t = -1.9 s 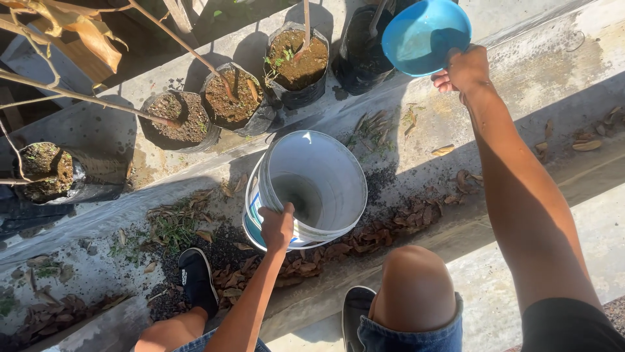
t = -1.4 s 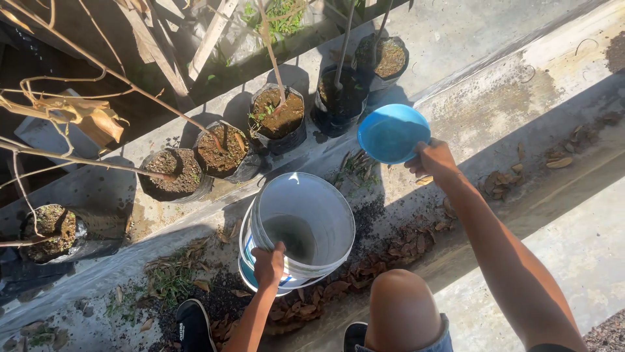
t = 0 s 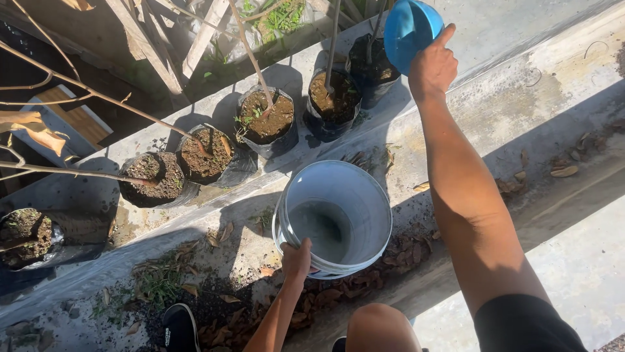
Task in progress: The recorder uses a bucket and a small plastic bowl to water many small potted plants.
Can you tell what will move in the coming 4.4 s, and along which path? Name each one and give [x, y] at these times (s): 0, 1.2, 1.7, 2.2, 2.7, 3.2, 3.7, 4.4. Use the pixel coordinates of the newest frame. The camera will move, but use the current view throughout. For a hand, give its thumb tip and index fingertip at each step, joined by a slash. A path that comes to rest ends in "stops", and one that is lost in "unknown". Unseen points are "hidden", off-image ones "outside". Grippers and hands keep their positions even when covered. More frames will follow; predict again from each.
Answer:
white plastic bucket: [333, 219] [331, 248] [296, 274] [238, 270] [220, 274] [215, 277] [216, 276] [220, 272]
small blue plastic bowl: [412, 36] [305, 234] [309, 264] [254, 258] [183, 188] [158, 167] [159, 172] [238, 161]
left hand: [309, 242]/[295, 245] [302, 267]/[282, 265] [265, 304]/[254, 305] [216, 309]/[210, 313] [202, 313]/[196, 320] [196, 312]/[192, 319] [195, 315]/[193, 321] [199, 309]/[195, 315]
right hand: [426, 50]/[450, 29] [322, 238]/[310, 218] [323, 253]/[321, 244] [276, 246]/[271, 242] [211, 187]/[213, 187] [183, 167]/[190, 172] [183, 175]/[190, 176] [261, 166]/[263, 166]

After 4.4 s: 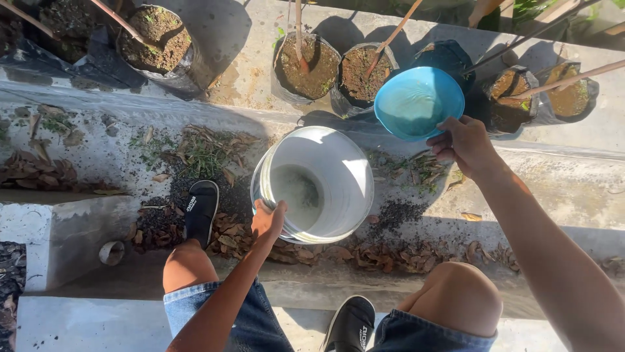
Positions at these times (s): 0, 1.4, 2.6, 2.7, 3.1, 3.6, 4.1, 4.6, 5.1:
white plastic bucket: [313, 185] [320, 188] [320, 189] [320, 185] [324, 192] [309, 202] [301, 202] [307, 202] [345, 220]
small blue plastic bowl: [419, 104] [390, 152] [379, 179] [375, 173] [369, 166] [359, 97] [345, 57] [342, 179] [323, 210]
left hand: [284, 205]/[270, 207] [289, 199]/[274, 202] [291, 200]/[273, 203] [294, 199]/[278, 203] [294, 200]/[278, 203] [275, 220]/[264, 219] [266, 216]/[256, 215] [279, 214]/[264, 215] [321, 235]/[302, 231]
right hand: [443, 124]/[439, 124] [424, 168]/[414, 172] [405, 193]/[402, 195] [401, 188]/[397, 188] [395, 182]/[391, 180] [382, 118]/[383, 118] [364, 75]/[363, 81] [366, 192]/[364, 192] [342, 215]/[339, 190]

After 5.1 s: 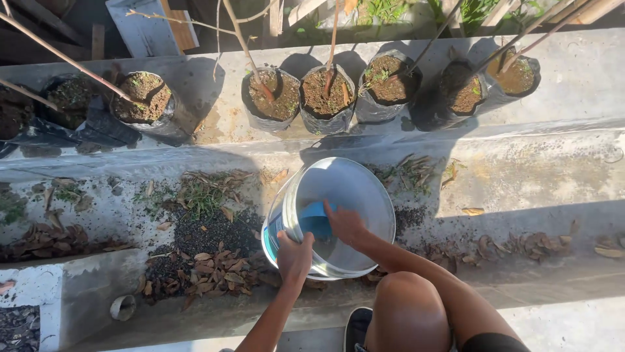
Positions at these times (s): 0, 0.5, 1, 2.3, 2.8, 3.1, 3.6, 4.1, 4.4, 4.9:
white plastic bucket: [331, 219] [352, 237] [278, 237] outside hidden hidden hidden hidden hidden hidden
small blue plastic bowl: [315, 220] [337, 235] [301, 231] outside outside hidden hidden hidden hidden hidden
left hand: [310, 235]/[293, 237] [320, 253]/[307, 255] [261, 251]/[242, 251] unknown
right hand: [335, 221]/[327, 199] [351, 235]/[345, 217] [313, 227]/[310, 225] outside outside unknown

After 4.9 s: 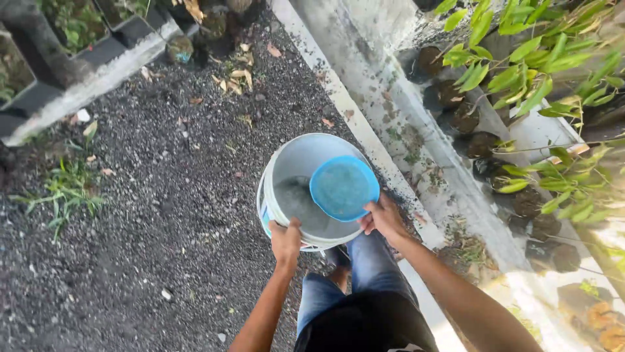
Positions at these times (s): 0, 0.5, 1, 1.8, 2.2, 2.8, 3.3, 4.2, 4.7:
white plastic bucket: [316, 192] [300, 98] [315, 10] outside outside outside outside outside outside
small blue plastic bowl: [344, 189] [330, 86] [353, 7] outside outside outside outside outside outside
left hand: [296, 220]/[280, 222] [277, 116]/[262, 124] [288, 16]/[274, 24] outside outside outside outside outside [231, 3]/[224, 18]
right hand: [367, 205]/[365, 199] [347, 102]/[348, 97] [361, 24]/[362, 25] outside outside outside outside outside outside

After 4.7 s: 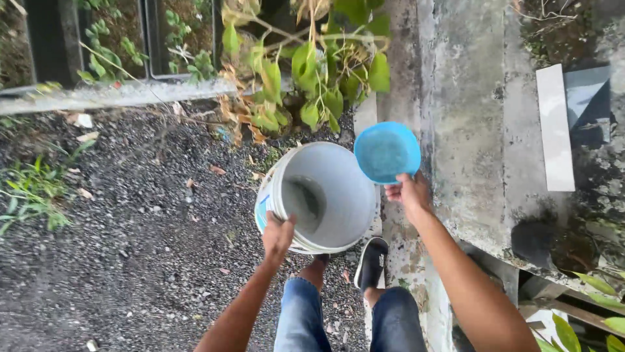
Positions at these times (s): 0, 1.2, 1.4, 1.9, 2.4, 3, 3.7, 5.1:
white plastic bucket: [318, 198] [299, 183] [299, 186] [304, 188] [307, 190] [312, 202] [304, 197] [266, 212]
small blue plastic bowl: [387, 153] [344, 100] [341, 104] [355, 97] [337, 168] [318, 180] [298, 194] [293, 119]
left hand: [293, 217]/[276, 217] [276, 200]/[270, 200] [275, 202]/[270, 202] [278, 203]/[275, 204] [290, 206]/[284, 206] [311, 214]/[298, 217] [284, 216]/[282, 218] [250, 246]/[252, 245]
right hand: [399, 177]/[400, 172] [350, 105]/[358, 102] [347, 106]/[357, 102] [366, 102]/[375, 95] [355, 166]/[352, 159] [310, 182]/[310, 176] [312, 183]/[311, 186] [307, 124]/[307, 127]

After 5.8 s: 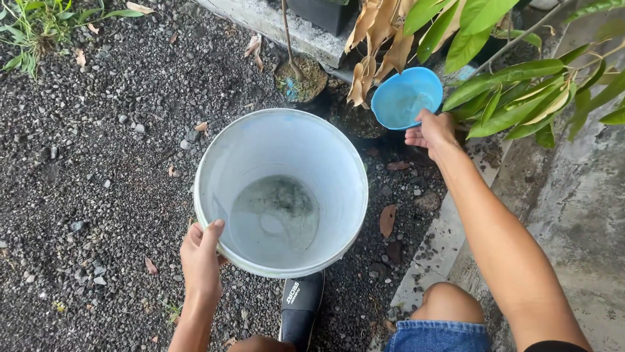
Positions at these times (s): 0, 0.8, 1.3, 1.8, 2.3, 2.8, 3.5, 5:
white plastic bucket: [281, 193] [256, 196] [248, 193] [244, 196] [246, 190] [267, 168] [382, 248] hidden
small blue plastic bowl: [406, 98] [353, 110] [330, 71] [322, 68] [312, 56] [368, 100] [343, 212] outside
left hand: [216, 221]/[219, 225] [186, 232]/[193, 228] [178, 234]/[188, 232] [177, 238]/[186, 234] [180, 232]/[189, 228] [209, 211]/[206, 213] outside/[186, 333] unknown
right hand: [419, 115]/[416, 122] [371, 127]/[369, 134] [337, 78]/[337, 88] [322, 82]/[334, 82] [308, 81]/[337, 53] [362, 131]/[398, 107] [363, 280]/[360, 210] outside

